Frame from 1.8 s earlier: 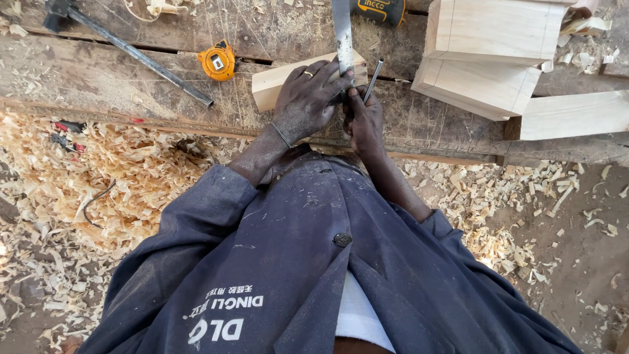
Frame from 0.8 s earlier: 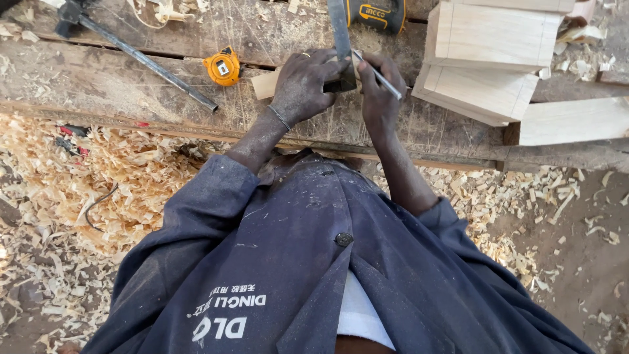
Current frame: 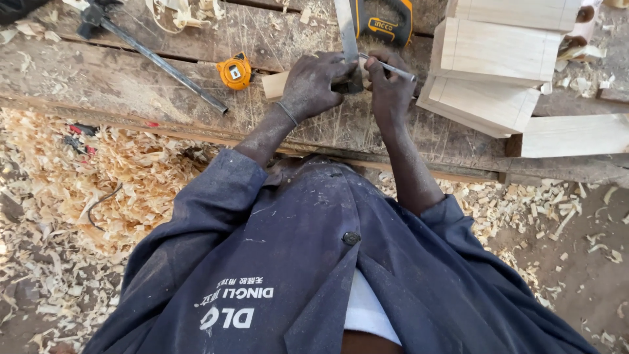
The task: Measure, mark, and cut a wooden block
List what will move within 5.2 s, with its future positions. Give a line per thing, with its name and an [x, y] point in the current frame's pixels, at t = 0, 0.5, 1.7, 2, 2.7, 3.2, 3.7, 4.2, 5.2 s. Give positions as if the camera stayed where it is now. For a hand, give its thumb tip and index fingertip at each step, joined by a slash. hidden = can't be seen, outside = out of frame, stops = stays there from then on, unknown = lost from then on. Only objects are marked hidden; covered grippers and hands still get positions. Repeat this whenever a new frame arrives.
light wooden block: [317, 78] [318, 86] [305, 98] [304, 96] [304, 97] [304, 96] [303, 96] [304, 95] [307, 105]
metal try square: [349, 41] [349, 45] [332, 67] [334, 65] [334, 66] [330, 64] [329, 61] [329, 58] [353, 92]
silver pen: [389, 68] [369, 99] [360, 108] [359, 102] [357, 102] [375, 103] [376, 93] [383, 97] [384, 129]
left hand: [340, 94]/[355, 67] [342, 101]/[357, 69] [335, 113]/[337, 70] [326, 114]/[339, 89] [326, 114]/[337, 88] [329, 111]/[336, 87] [331, 111]/[337, 89] [328, 114]/[338, 92] [322, 121]/[328, 80]
right hand: [371, 62]/[368, 61] [360, 88]/[347, 96] [350, 106]/[345, 120] [344, 101]/[338, 117] [344, 99]/[338, 115] [374, 89]/[354, 98] [364, 81]/[359, 90] [371, 84]/[365, 92] [367, 126]/[362, 130]

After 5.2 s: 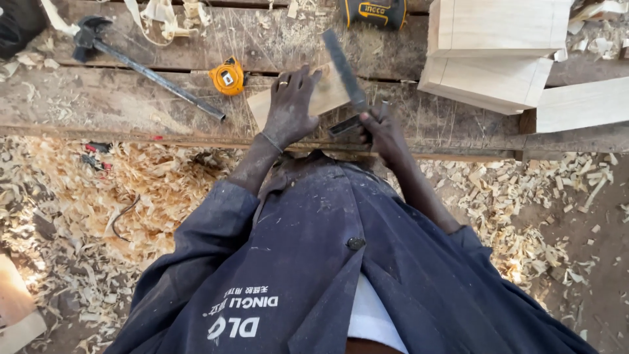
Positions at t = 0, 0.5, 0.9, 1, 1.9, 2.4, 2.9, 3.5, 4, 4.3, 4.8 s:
metal try square: [347, 79] [329, 70] [329, 69] [329, 70] [330, 66] [326, 64] [327, 64] [327, 64] [328, 58] [326, 57] [330, 64]
silver pen: [382, 114] [357, 109] [358, 107] [359, 108] [387, 99] [372, 57] [368, 60] [369, 55] [380, 80] [359, 49] [358, 42]
left hand: [317, 112]/[319, 69] [326, 125]/[337, 84] [327, 123]/[339, 82] [326, 123]/[339, 82] [330, 124]/[336, 82] [331, 114]/[336, 76] [334, 95]/[335, 77] [336, 97]/[336, 78] [333, 110]/[332, 79] [330, 114]/[335, 71] [334, 120]/[337, 81]
right hand: [364, 113]/[360, 117] [342, 104]/[339, 116] [343, 104]/[339, 112] [343, 104]/[339, 113] [387, 77]/[366, 94] [348, 44]/[351, 46] [348, 46]/[349, 51] [351, 40]/[351, 46] [349, 71]/[353, 77] [335, 48]/[342, 49] [352, 74]/[357, 86]

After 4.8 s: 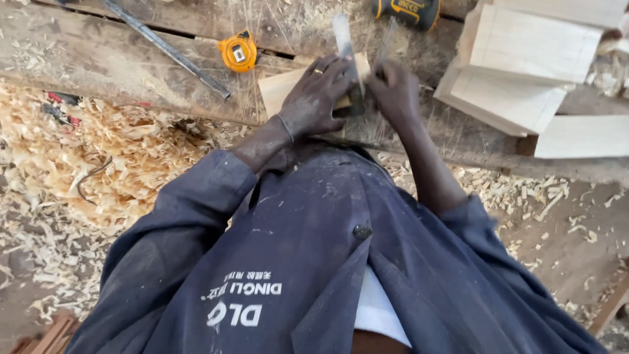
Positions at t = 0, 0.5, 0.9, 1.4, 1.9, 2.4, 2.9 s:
light wooden block: [314, 87] [315, 88] [318, 92] [360, 56] [319, 91] [316, 89] [312, 92]
metal try square: [349, 65] [348, 69] [392, 69] [435, 78] [371, 64] [344, 66] [341, 69]
silver pen: [383, 49] [395, 115] [412, 113] [444, 128] [396, 108] [374, 102] [393, 94]
left hand: [344, 123]/[353, 84] [342, 125]/[350, 88] [367, 121]/[357, 64] [357, 77]/outside [280, 135]/[274, 79] [339, 126]/[352, 81] [331, 127]/[348, 85]
right hand: [371, 81]/[374, 94] [375, 110]/[373, 120] [394, 116]/[386, 114] [425, 121]/[416, 127] [381, 111]/[372, 116] [357, 106]/[351, 114] [372, 97]/[370, 98]

